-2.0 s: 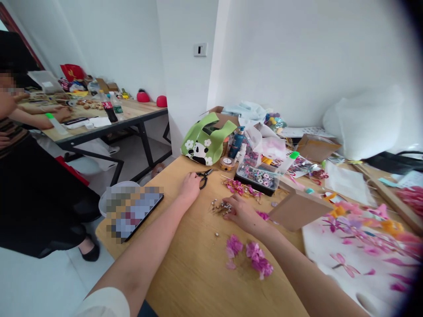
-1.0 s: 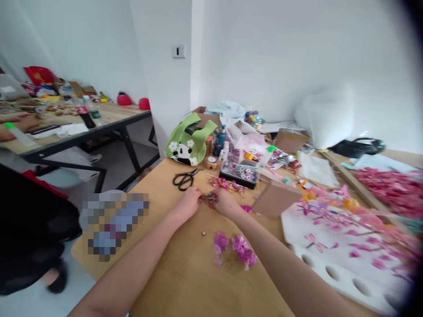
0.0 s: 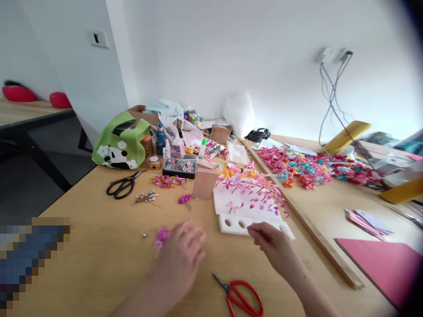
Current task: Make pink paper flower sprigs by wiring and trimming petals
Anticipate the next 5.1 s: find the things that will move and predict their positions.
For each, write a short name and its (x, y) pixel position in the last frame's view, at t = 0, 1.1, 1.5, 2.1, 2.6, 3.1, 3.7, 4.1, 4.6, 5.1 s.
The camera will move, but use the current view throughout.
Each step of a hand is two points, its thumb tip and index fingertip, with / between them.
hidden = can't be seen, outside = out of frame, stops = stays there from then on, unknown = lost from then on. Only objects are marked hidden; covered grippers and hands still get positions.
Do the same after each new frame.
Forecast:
magenta petal sprig on wire: hidden (250, 207) (256, 206) (334, 220) (343, 223) (283, 208) (243, 215) (240, 204) (240, 203) (250, 199)
left hand: (200, 247)/(206, 234) (253, 261)/(244, 240) (251, 253)/(243, 232) (246, 252)/(242, 231) (236, 245)/(238, 233) (238, 249)/(240, 235) (235, 230)/(235, 225) (236, 246)/(238, 228) (231, 247)/(237, 228) (232, 246)/(238, 226)
right hand: (249, 228)/(247, 233) (247, 207)/(245, 211) (251, 206)/(251, 211) (317, 216)/(320, 224) (324, 219)/(326, 226) (275, 208)/(274, 214) (242, 216)/(240, 222) (240, 206)/(240, 205) (237, 206)/(237, 204) (243, 202)/(243, 206)

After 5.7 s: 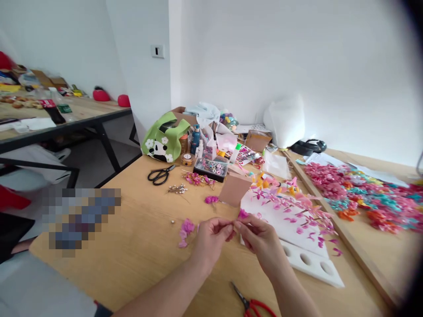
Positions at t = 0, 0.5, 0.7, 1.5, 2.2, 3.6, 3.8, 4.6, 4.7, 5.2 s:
magenta petal sprig on wire: (243, 214) (231, 213) (231, 217) (229, 228) (236, 242) (238, 270) (237, 269) (240, 260) (236, 254) (230, 242)
left hand: (237, 225)/(237, 227) (232, 225)/(228, 232) (231, 224)/(228, 221) (234, 232)/(232, 233) (240, 245)/(237, 247) (238, 274)/(243, 277) (237, 275)/(240, 276) (239, 262)/(247, 267) (236, 255)/(244, 259) (231, 244)/(232, 246)
right hand: (235, 222)/(236, 228) (228, 219)/(227, 224) (228, 226)/(229, 234) (226, 240)/(230, 252) (239, 240)/(238, 249) unknown

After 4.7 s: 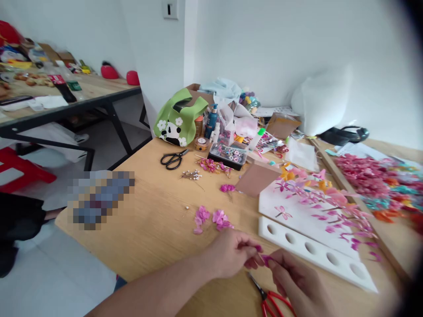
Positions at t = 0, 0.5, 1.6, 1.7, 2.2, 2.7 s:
magenta petal sprig on wire: (258, 249) (252, 236) (257, 254) (260, 254) (255, 239) (262, 250)
left hand: (259, 250)/(267, 256) (255, 239)/(254, 240) (255, 257)/(258, 261) (259, 260)/(262, 264) (254, 239)/(256, 245) (260, 250)/(265, 254)
right hand: (269, 260)/(270, 277) (266, 262)/(265, 276) (262, 259)/(258, 264) (264, 261)/(261, 269) (275, 245)/(268, 247) (269, 257)/(265, 262)

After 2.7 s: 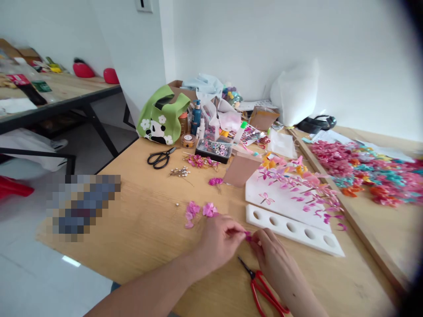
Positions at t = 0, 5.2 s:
magenta petal sprig on wire: (247, 234) (258, 266)
small magenta petal: (250, 240) (259, 269)
left hand: (245, 234)/(250, 237) (267, 266)/(254, 266)
right hand: (255, 240)/(252, 245) (260, 263)/(262, 285)

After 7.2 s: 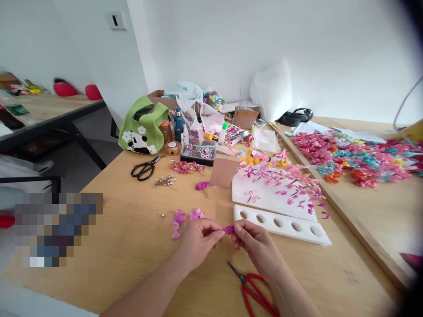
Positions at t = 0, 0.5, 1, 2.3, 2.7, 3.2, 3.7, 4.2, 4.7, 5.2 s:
magenta petal sprig on wire: (228, 230) (227, 231) (229, 238) (191, 187) stops
small magenta petal: (230, 231) (229, 232) (230, 239) (192, 187) stops
pale pink petal: hidden hidden hidden hidden hidden hidden hidden (204, 238) (209, 251) (209, 251)
left hand: (225, 232)/(226, 238) (226, 233)/(226, 238) (226, 239)/(227, 246) (191, 189)/(188, 192) (196, 191)/(193, 191) (195, 188)/(193, 192) (184, 196)/(186, 192) (187, 200)/(190, 194) (190, 203)/(194, 198) (192, 204)/(197, 200)
right hand: (234, 226)/(231, 234) (232, 227)/(230, 236) (231, 231)/(236, 247) (235, 230)/(233, 235) (233, 229)/(234, 242) (231, 231)/(232, 242) (218, 232)/(212, 230) (215, 228)/(214, 231) (213, 229)/(209, 234) (213, 232)/(210, 237)

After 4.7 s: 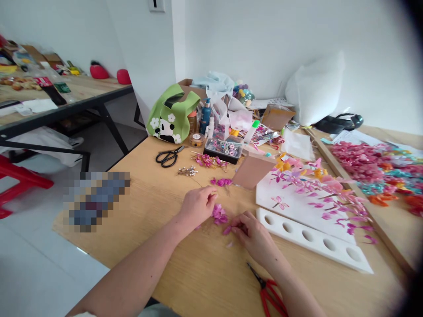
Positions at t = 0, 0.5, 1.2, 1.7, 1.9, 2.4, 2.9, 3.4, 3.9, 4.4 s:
pink wired petal: (227, 230) (225, 230) (236, 227) (239, 222) (238, 221) (238, 215) stops
left hand: (214, 197)/(218, 193) (218, 198)/(222, 195) (239, 225)/(235, 222) (239, 218)/(233, 223) (240, 217)/(234, 222) (237, 209)/(229, 217) (233, 200)/(233, 219) (234, 213)/(233, 219) (238, 217)/(239, 215) (231, 213)/(231, 218)
right hand: (235, 227)/(230, 231) (235, 230)/(232, 234) (239, 229)/(239, 233) (242, 221)/(241, 231) (241, 220)/(239, 227) (247, 218)/(241, 211) (246, 217)/(243, 228) (249, 214)/(238, 223) (246, 216)/(243, 226) (247, 215)/(242, 228)

